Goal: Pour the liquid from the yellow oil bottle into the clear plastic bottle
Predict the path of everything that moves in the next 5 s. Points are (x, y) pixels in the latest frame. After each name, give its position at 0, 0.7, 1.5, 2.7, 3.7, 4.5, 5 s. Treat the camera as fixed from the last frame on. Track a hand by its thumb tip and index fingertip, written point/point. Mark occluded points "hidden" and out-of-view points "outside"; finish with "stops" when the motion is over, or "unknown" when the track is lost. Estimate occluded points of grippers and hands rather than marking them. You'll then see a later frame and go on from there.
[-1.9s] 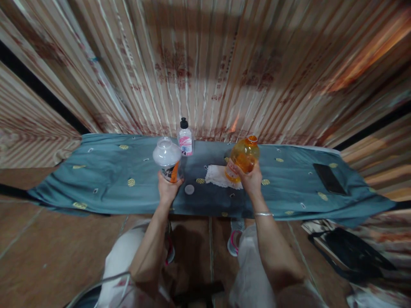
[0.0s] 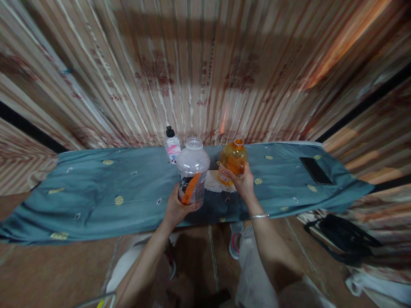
yellow oil bottle: (232, 163) (236, 159) (234, 153) (240, 150) hidden (225, 157) (223, 157)
clear plastic bottle with orange label: (193, 175) (210, 180) (216, 181) (214, 175) (202, 170) (194, 170) (191, 171)
left hand: (200, 203)/(187, 186) (211, 207)/(201, 189) (212, 209)/(195, 185) (211, 208)/(194, 187) (180, 181)/(190, 178) (174, 178)/(183, 176) (171, 180)/(179, 177)
right hand: (224, 168)/(236, 162) (226, 169)/(236, 162) (227, 168)/(232, 159) (224, 163)/(233, 152) unknown

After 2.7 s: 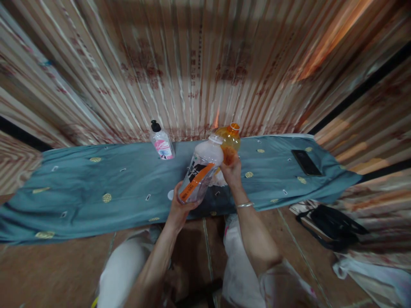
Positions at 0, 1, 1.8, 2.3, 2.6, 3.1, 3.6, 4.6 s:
yellow oil bottle: (229, 144) hidden (215, 152) stops
clear plastic bottle with orange label: (200, 170) (190, 165) (182, 166) (179, 167) (178, 168) (177, 167) (178, 166) (173, 167)
left hand: (199, 203)/(183, 183) (168, 176)/(179, 173) (162, 174)/(172, 172) (158, 176)/(168, 173) (157, 176)/(166, 172) (152, 174)/(160, 173) (151, 177)/(160, 172) (145, 180)/(152, 177)

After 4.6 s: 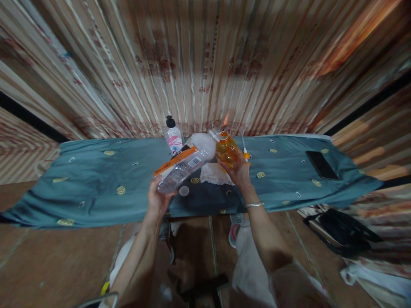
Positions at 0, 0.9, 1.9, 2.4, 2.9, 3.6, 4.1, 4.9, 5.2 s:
clear plastic bottle with orange label: (186, 163) (182, 167) (186, 167) (184, 168) (180, 168) (176, 169) (173, 169) (171, 170) (170, 170)
left hand: (160, 175)/(166, 172) (149, 176)/(158, 178) (153, 175)/(164, 172) (150, 178)/(159, 173) unknown

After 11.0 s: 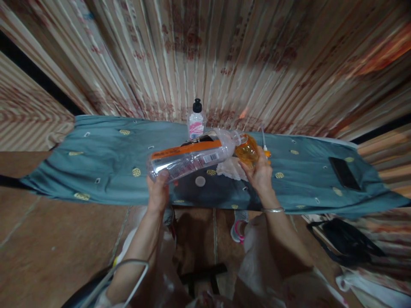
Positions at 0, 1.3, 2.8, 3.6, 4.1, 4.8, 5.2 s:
left hand: (167, 168)/(164, 163) (167, 169)/(164, 161) (172, 170)/(169, 159) (173, 170)/(169, 157) stops

